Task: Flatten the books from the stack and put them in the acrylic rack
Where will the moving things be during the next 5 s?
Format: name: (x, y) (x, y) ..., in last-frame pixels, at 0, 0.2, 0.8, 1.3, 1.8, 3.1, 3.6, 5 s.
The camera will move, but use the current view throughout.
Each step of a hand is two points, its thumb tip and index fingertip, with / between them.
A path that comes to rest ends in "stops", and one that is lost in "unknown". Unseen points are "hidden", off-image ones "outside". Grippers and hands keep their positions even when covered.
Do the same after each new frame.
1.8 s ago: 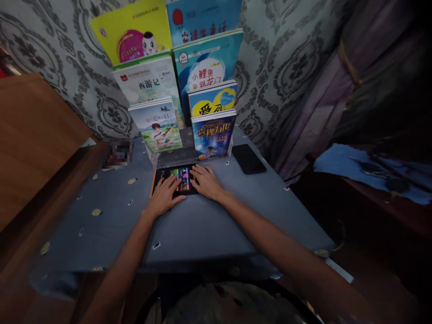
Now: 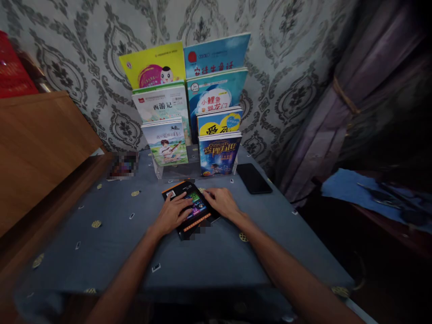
left hand: (191, 210)/(195, 204) (189, 208)/(194, 202) (193, 209)/(198, 200) (178, 190)/(180, 186) (178, 190)/(180, 184) (178, 191)/(179, 184) (198, 203)/(203, 196) (201, 211)/(205, 206)
right hand: (205, 192)/(204, 197) (202, 194)/(202, 202) (201, 196)/(201, 201) (185, 192)/(182, 189) (182, 192)/(179, 185) (204, 195)/(197, 189) (204, 197)/(198, 191) (213, 200)/(199, 197)

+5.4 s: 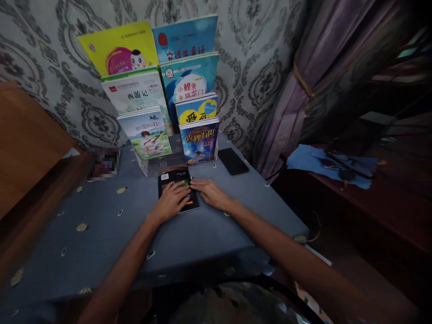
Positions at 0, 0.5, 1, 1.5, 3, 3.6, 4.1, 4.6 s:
left hand: (189, 198)/(193, 192) (191, 203)/(195, 198) (193, 212)/(197, 204) (194, 219)/(195, 207) (164, 222)/(168, 215) (161, 215)/(168, 210) (163, 209)/(168, 204) (165, 199)/(168, 196)
right hand: (200, 191)/(186, 188) (202, 196)/(188, 192) (204, 205)/(191, 202) (206, 212)/(191, 209) (178, 212)/(163, 212) (168, 207)/(156, 208) (165, 203)/(157, 201) (163, 190)/(156, 188)

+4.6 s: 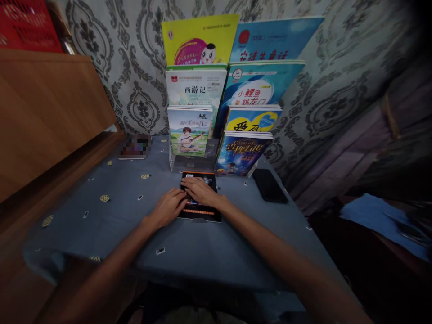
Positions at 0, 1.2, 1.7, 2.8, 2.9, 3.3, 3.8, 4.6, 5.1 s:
black and orange lion-cover book: (200, 195) (207, 202) (207, 189) (201, 202) stops
left hand: (187, 200)/(190, 197) (196, 190)/(193, 185) (194, 193)/(195, 188) (186, 187)/(192, 180) (185, 187)/(191, 179) (186, 187)/(190, 179) (186, 187)/(191, 180) (211, 193)/(219, 187) (214, 195)/(219, 191)
right hand: (185, 189)/(179, 185) (214, 188)/(218, 175) (227, 189)/(220, 186) (189, 190)/(187, 180) (189, 190)/(187, 180) (196, 190)/(195, 180) (212, 189)/(207, 182) (223, 201)/(215, 193) (223, 204)/(214, 196)

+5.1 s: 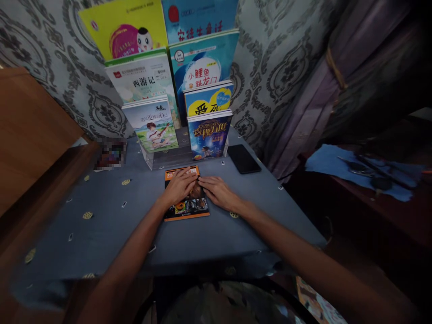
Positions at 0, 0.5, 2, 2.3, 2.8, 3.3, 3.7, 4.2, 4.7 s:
left hand: (194, 183)/(199, 177) (195, 187)/(200, 180) (200, 224)/(205, 209) (195, 229)/(199, 215) (170, 230)/(175, 216) (168, 224)/(174, 215) (168, 221)/(175, 215) (171, 201)/(171, 190) (173, 181)/(173, 177)
right hand: (204, 189)/(194, 184) (206, 194)/(194, 188) (217, 220)/(202, 216) (215, 225)/(199, 221) (205, 225)/(190, 222) (174, 213)/(157, 208) (171, 190)/(162, 183) (187, 192)/(188, 179) (191, 188)/(186, 175)

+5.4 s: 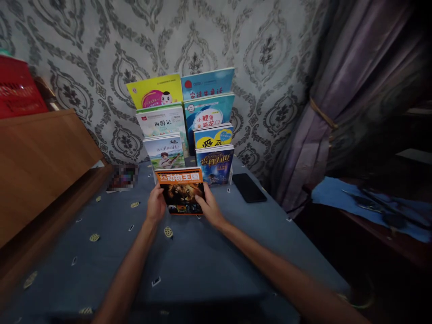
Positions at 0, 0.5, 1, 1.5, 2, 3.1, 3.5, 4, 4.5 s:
black and orange lion-cover book: (183, 192) (180, 204) (177, 201) (182, 195) (176, 182) (168, 165) (171, 175) stops
left hand: (166, 189)/(168, 181) (161, 197)/(165, 197) (161, 200)/(164, 194) (164, 203)/(170, 197) (160, 190)/(164, 185) (153, 172)/(158, 166) (154, 173)/(155, 172) stops
right hand: (195, 195)/(194, 180) (194, 216)/(187, 205) (194, 216)/(187, 202) (198, 203)/(195, 200) (189, 187)/(189, 185) (184, 167)/(181, 167) (186, 170)/(183, 171) stops

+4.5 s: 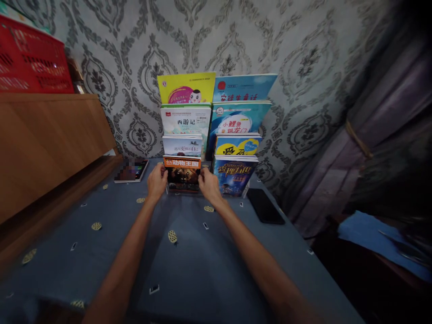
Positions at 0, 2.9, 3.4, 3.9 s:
black book with colorful pictures and red trim: (131, 170) (133, 193) (140, 210) (180, 229)
left hand: (166, 171)/(167, 171) (142, 203)/(138, 206) (139, 195)/(138, 191) (159, 218)/(155, 220)

